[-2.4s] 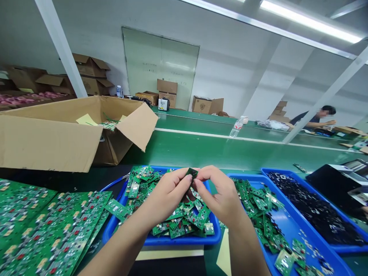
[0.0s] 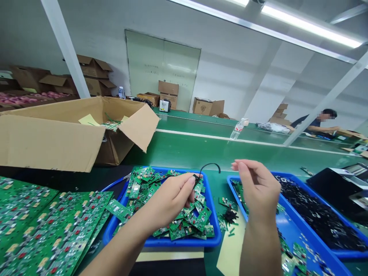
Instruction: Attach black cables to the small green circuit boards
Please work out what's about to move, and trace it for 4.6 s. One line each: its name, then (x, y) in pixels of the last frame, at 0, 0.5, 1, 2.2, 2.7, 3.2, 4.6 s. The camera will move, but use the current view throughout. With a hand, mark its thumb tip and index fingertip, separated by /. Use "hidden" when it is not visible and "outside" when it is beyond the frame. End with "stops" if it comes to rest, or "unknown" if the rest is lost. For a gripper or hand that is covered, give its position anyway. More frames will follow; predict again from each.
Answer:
small green circuit board: (195, 180) (199, 181) (203, 184) (200, 180) (202, 183) (200, 177) (195, 187)
black cable strip: (209, 164) (208, 168) (213, 170) (216, 203) (215, 207) (204, 193) (209, 166)
left hand: (195, 179)/(194, 201) (199, 184)/(207, 179) (203, 190)/(211, 173) (196, 181)/(209, 170) (204, 193)/(210, 173) (204, 189)/(206, 168) (196, 179)/(200, 154)
right hand: (239, 166)/(234, 165) (211, 178)/(206, 173) (211, 178)/(209, 184) (210, 187)/(211, 198) (207, 191)/(210, 201) (202, 186)/(201, 181) (213, 180)/(217, 157)

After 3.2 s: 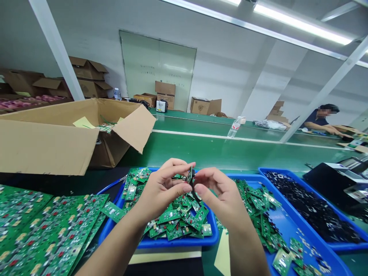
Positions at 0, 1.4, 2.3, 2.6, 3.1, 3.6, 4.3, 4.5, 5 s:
small green circuit board: (191, 177) (186, 187) (192, 193) (190, 190) (191, 186) (190, 189) (194, 183) (192, 183) (190, 180)
black cable strip: (195, 193) (201, 166) (209, 179) (197, 178) (197, 178) (205, 168) (204, 171) (204, 172) (201, 188)
left hand: (195, 189)/(197, 167) (187, 180)/(192, 154) (193, 186)/(200, 170) (195, 183)/(198, 169) (194, 184)/(200, 167) (194, 188)/(201, 169) (195, 192)/(202, 176) (195, 192)/(200, 177) (184, 181)/(197, 173)
right hand: (195, 186)/(193, 181) (206, 179)/(208, 157) (216, 169)/(206, 168) (202, 180)/(200, 188) (200, 177)/(200, 185) (212, 169)/(216, 149) (205, 179)/(202, 187) (204, 185)/(196, 185) (199, 178)/(196, 193)

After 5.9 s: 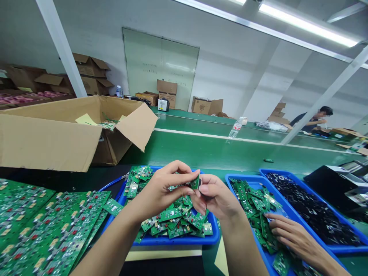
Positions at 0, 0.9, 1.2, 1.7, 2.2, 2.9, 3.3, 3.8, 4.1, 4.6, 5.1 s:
small green circuit board: (195, 183) (201, 176) (230, 180) hidden hidden hidden hidden hidden hidden hidden hidden
black cable strip: (203, 172) (208, 152) (230, 152) hidden hidden hidden hidden hidden hidden hidden hidden
black strip sheet on yellow backing: (164, 263) (164, 263) (164, 263) (164, 263) (164, 263) (164, 263) outside outside outside outside outside
black cable strip: hidden hidden hidden hidden hidden hidden hidden hidden hidden (215, 213) (223, 205)
left hand: (192, 189)/(206, 176) (201, 182)/(205, 181) (206, 197)/(207, 173) (197, 205)/(206, 182) (178, 233)/(195, 200) outside/(117, 267) outside/(126, 265) outside/(131, 260) outside/(138, 266) outside (115, 275)/(123, 259)
right hand: (197, 188)/(199, 197) (201, 174)/(207, 156) (232, 172)/(229, 155) (256, 187)/(257, 180) (229, 208)/(233, 209) (190, 256)/(184, 252) outside/(128, 272) outside outside (239, 188)/(240, 189) (237, 168)/(240, 167)

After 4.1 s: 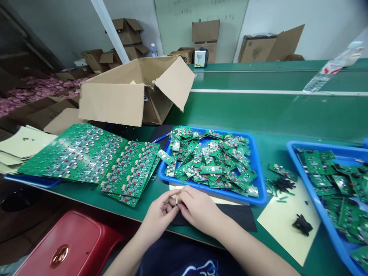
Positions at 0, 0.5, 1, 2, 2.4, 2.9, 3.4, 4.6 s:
black strip sheet on yellow backing: (216, 214) (189, 208) (200, 212) (197, 206) stops
black cable strip: hidden (264, 173) (300, 164) (304, 188) (294, 190) (248, 120) (246, 121) (243, 118)
small green circuit board: hidden hidden hidden (175, 144) (232, 154) (222, 142) (222, 145) (221, 140)
left hand: (180, 207)/(181, 193) (156, 208)/(164, 206) (166, 194)/(171, 187) (182, 148)/(177, 148) (253, 143)/(246, 144) (228, 129)/(229, 140) (234, 132)/(239, 136) (227, 122)/(232, 132)
right hand: (182, 203)/(179, 207) (320, 150)/(318, 152) outside (291, 125)/(297, 117) (262, 148)/(254, 136) (251, 134)/(251, 111) (245, 136)/(240, 88) (256, 126)/(241, 124)

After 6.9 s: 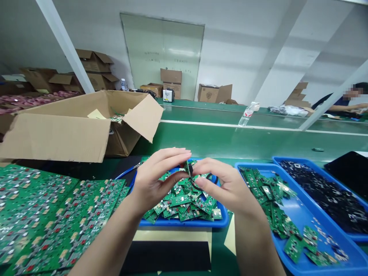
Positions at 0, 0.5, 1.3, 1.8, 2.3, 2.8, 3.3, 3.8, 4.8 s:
black cable strip: (195, 184) (203, 205) (198, 165) (199, 161) (212, 167) (213, 175) (187, 174) (198, 174) (206, 201)
small green circuit board: (188, 168) (188, 171) (190, 177) (188, 178) (193, 174) (192, 168) (173, 158) (192, 172) (191, 174)
left hand: (187, 174)/(194, 158) (192, 183)/(195, 161) (190, 170)/(201, 158) (191, 169)/(203, 166) (191, 182)/(202, 170) (190, 173)/(197, 162) (169, 160)/(172, 151) (180, 171)/(191, 166) (187, 178)/(202, 167)
right hand: (196, 180)/(191, 182) (194, 186)/(198, 192) (200, 165)/(198, 169) (204, 164)/(198, 166) (205, 170)/(200, 167) (201, 174)/(198, 179) (307, 172)/(291, 171) (199, 174)/(198, 179) (194, 182)/(196, 185)

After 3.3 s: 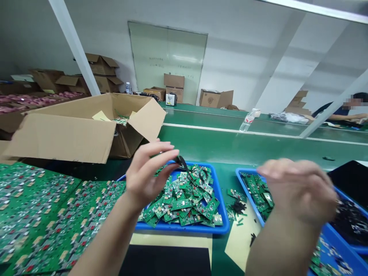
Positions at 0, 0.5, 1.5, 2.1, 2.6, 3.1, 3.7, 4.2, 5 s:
black cable strip: (193, 177) (202, 178) (210, 205) (226, 121) (204, 134) (211, 140) (218, 145) (197, 137) (208, 145)
small green circuit board: (179, 161) (197, 175) (195, 177) (187, 158) (207, 170) hidden hidden hidden hidden
small green circuit board: hidden hidden hidden hidden hidden hidden hidden (200, 169) (188, 165)
left hand: (175, 163)/(179, 154) (184, 174)/(196, 170) (192, 181)/(206, 171) (186, 164)/(193, 156) (195, 168)/(195, 165) (197, 195)/(199, 182) (199, 171)/(202, 176) (208, 176)/(206, 166) (201, 173)/(195, 174)
right hand: (308, 179)/(293, 177) (203, 178)/(202, 182) (199, 185)/(200, 188) (220, 158)/(234, 134) (211, 160)/(216, 136) unknown

